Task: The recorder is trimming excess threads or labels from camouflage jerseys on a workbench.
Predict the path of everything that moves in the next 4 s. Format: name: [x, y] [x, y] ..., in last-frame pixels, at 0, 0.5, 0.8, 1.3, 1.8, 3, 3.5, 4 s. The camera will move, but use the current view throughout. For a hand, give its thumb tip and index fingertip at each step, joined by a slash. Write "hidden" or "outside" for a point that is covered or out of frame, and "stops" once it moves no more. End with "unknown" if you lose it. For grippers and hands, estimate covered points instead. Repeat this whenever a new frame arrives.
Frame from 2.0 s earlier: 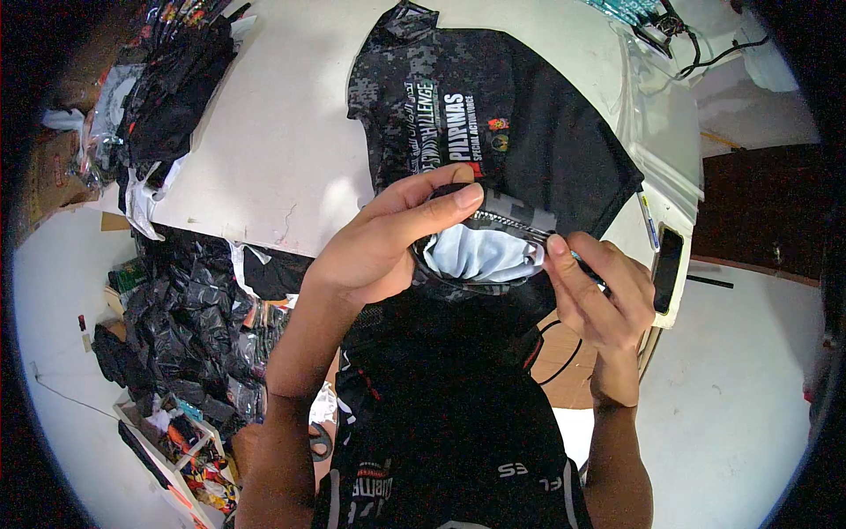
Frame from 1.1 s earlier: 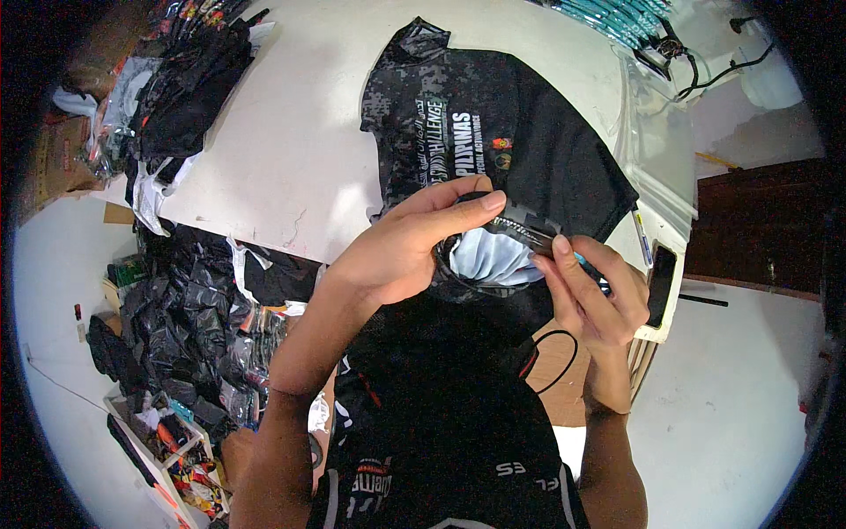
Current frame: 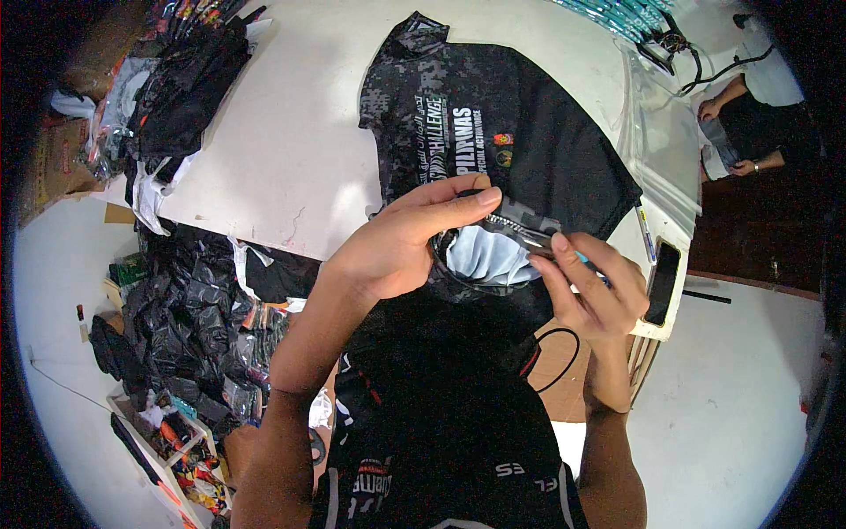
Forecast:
black camouflage jersey: [486, 172] [484, 170] [490, 162] [513, 144] [497, 157] [496, 149] [502, 155] [507, 165]
blue-handled thread snips: [571, 255] [573, 230] [572, 222] [575, 204] [604, 208] [569, 239] [578, 242] [567, 233]
left hand: [485, 188]/[497, 188] [503, 214]/[496, 228] [488, 234]/[483, 227] [433, 183]/[454, 167] [459, 171]/[482, 176] [433, 144]/[460, 151] [461, 158]/[492, 168] [474, 146]/[506, 164]
right hand: [543, 257]/[558, 238] [528, 242]/[532, 224] [535, 232]/[539, 229] [535, 207]/[539, 204] [560, 210]/[560, 209] [553, 254]/[578, 215] [546, 255]/[571, 223] [552, 242]/[572, 222]

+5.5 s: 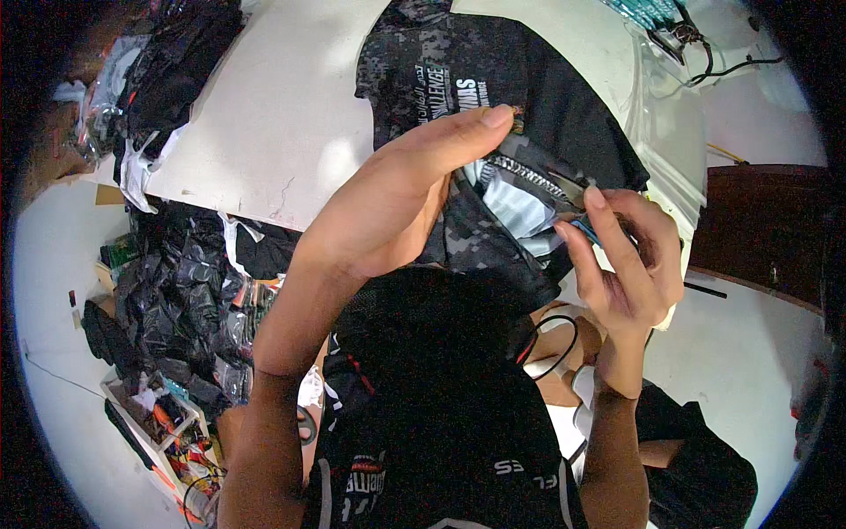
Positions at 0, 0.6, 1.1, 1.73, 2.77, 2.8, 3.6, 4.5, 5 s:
black camouflage jersey: [516, 139] [506, 126] [518, 125] hidden [508, 135] [509, 134] [499, 132] [505, 132] [489, 122]
blue-handled thread snips: [576, 216] [577, 209] [573, 213] [573, 211] [576, 206] [580, 200] [559, 241] [563, 236] [557, 235]
right hand: [565, 222]/[596, 190] [559, 210]/[588, 174] [554, 219]/[585, 189] [550, 221]/[573, 191] [537, 217]/[559, 212] [541, 216]/[562, 213] [547, 245]/[570, 196] [546, 239]/[577, 199] [545, 238]/[575, 200]

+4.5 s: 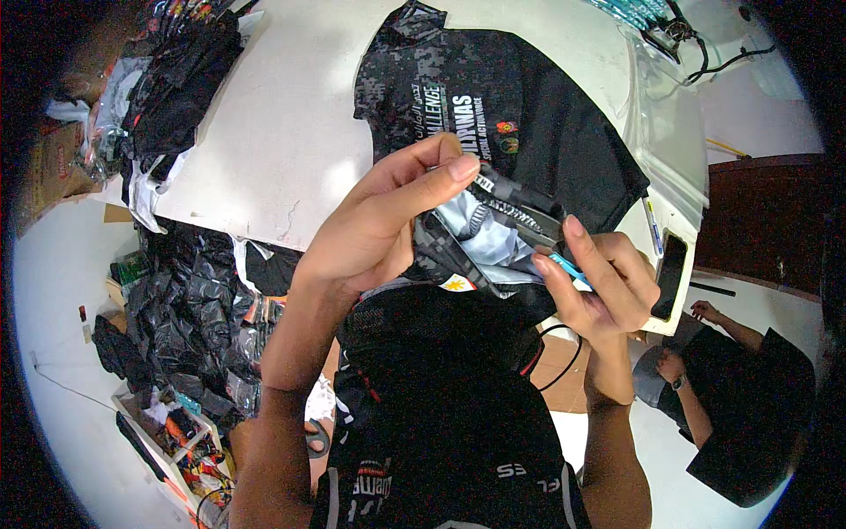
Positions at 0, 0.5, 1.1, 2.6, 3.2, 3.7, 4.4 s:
black camouflage jersey: [492, 156] [475, 147] [492, 144] [510, 144] [513, 146] [516, 148] [523, 145]
blue-handled thread snips: [555, 254] [550, 252] [557, 245] [571, 248] [564, 243] [579, 243] [573, 240]
left hand: [464, 156]/[462, 180] [478, 163]/[458, 191] [481, 164]/[454, 187] [498, 145]/[495, 170] [492, 144]/[482, 173] [492, 138]/[488, 166] [512, 145]/[499, 175]
right hand: [540, 256]/[567, 217] [539, 255]/[565, 218] [542, 249]/[567, 205] [555, 251]/[580, 212] [553, 247]/[576, 212] [559, 248]/[587, 207] [546, 242]/[571, 211]

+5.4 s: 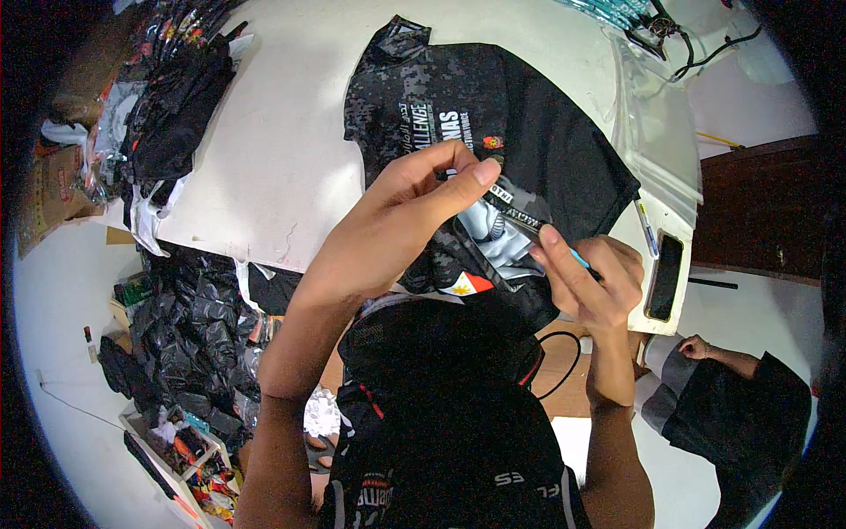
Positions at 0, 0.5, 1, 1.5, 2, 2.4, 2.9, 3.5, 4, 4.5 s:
black camouflage jersey: [500, 161] [496, 165] [495, 165] [495, 169] [489, 176] [486, 177] [488, 170] [493, 165] [486, 166] [466, 177]
blue-handled thread snips: [558, 246] [577, 255] [505, 269] [597, 253] [596, 254] [574, 229] [597, 225] [612, 225] [546, 255] [539, 250]
thin pale fabric strip: hidden hidden hidden [540, 255] [567, 265] [584, 272] [605, 280] stops
left hand: [491, 165]/[478, 196] [469, 163]/[471, 182] [449, 169]/[465, 169] [438, 168]/[449, 163] [427, 161]/[440, 164] [427, 150]/[430, 169] [414, 156]/[419, 170] [427, 155]/[425, 175] [339, 213]/[354, 195] [244, 186]/[258, 187]
right hand: [540, 250]/[548, 229] [539, 266]/[553, 255] [485, 281]/[489, 275] [569, 257]/[570, 256] [590, 249]/[573, 253] [544, 251]/[557, 251] [556, 248]/[564, 226] [564, 233]/[567, 222] [505, 287]/[508, 278] [505, 254]/[519, 272]

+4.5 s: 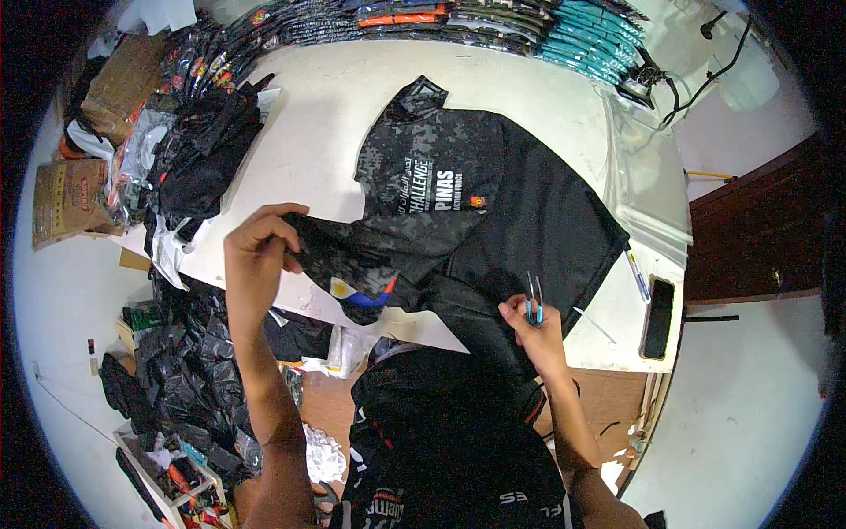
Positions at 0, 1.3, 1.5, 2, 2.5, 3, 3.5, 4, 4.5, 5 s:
black camouflage jersey: [469, 241] [469, 226] [461, 227] [469, 222] [466, 249] [464, 250] [462, 243] stops
blue-handled thread snips: [535, 303] [517, 297] [517, 302] [526, 250] [547, 290] [558, 284] [543, 281] [536, 306] [525, 312] [551, 298]
left hand: [278, 238]/[291, 241] [428, 99]/[416, 97] [430, 108]/[421, 107] [471, 274]/[480, 260] [484, 289]/[486, 269] [483, 290]/[485, 265] [492, 294]/[486, 256] [484, 291]/[474, 249] [488, 299]/[479, 253] [477, 293]/[467, 245]
right hand: [505, 307]/[518, 323] [504, 278]/[492, 298] [507, 282]/[493, 303] [498, 246]/[503, 250] [510, 289]/[516, 282] [533, 294]/[538, 272] [523, 293]/[518, 283] [531, 312]/[537, 280] [510, 320]/[525, 288] [537, 311]/[546, 287]

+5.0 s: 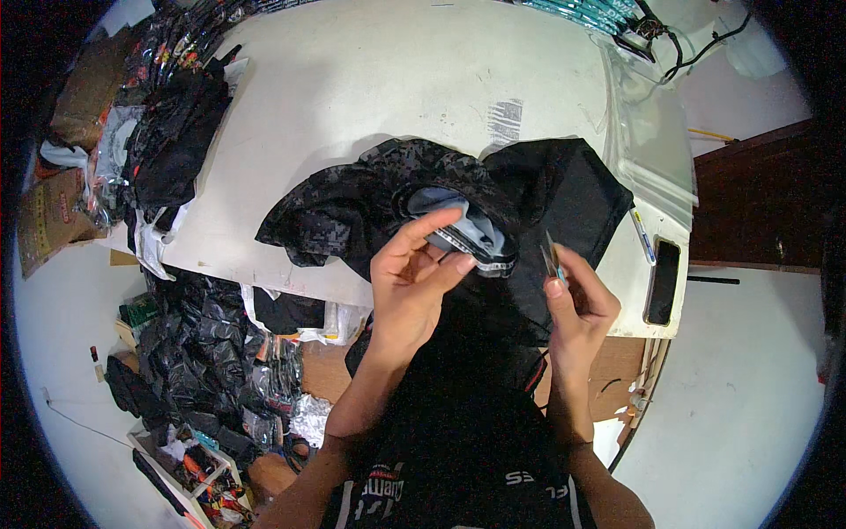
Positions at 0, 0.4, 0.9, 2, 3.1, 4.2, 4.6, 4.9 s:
blue-handled thread snips: [554, 264] [540, 253] [550, 251] [543, 250] [549, 240] [571, 281] [595, 262] [536, 250]
right hand: [539, 279]/[549, 252] [494, 269]/[506, 241] [507, 254]/[511, 243] [508, 251]/[512, 247] [516, 252]/[521, 259] [519, 259]/[524, 256] [544, 247]/[553, 238] [492, 247]/[501, 232]

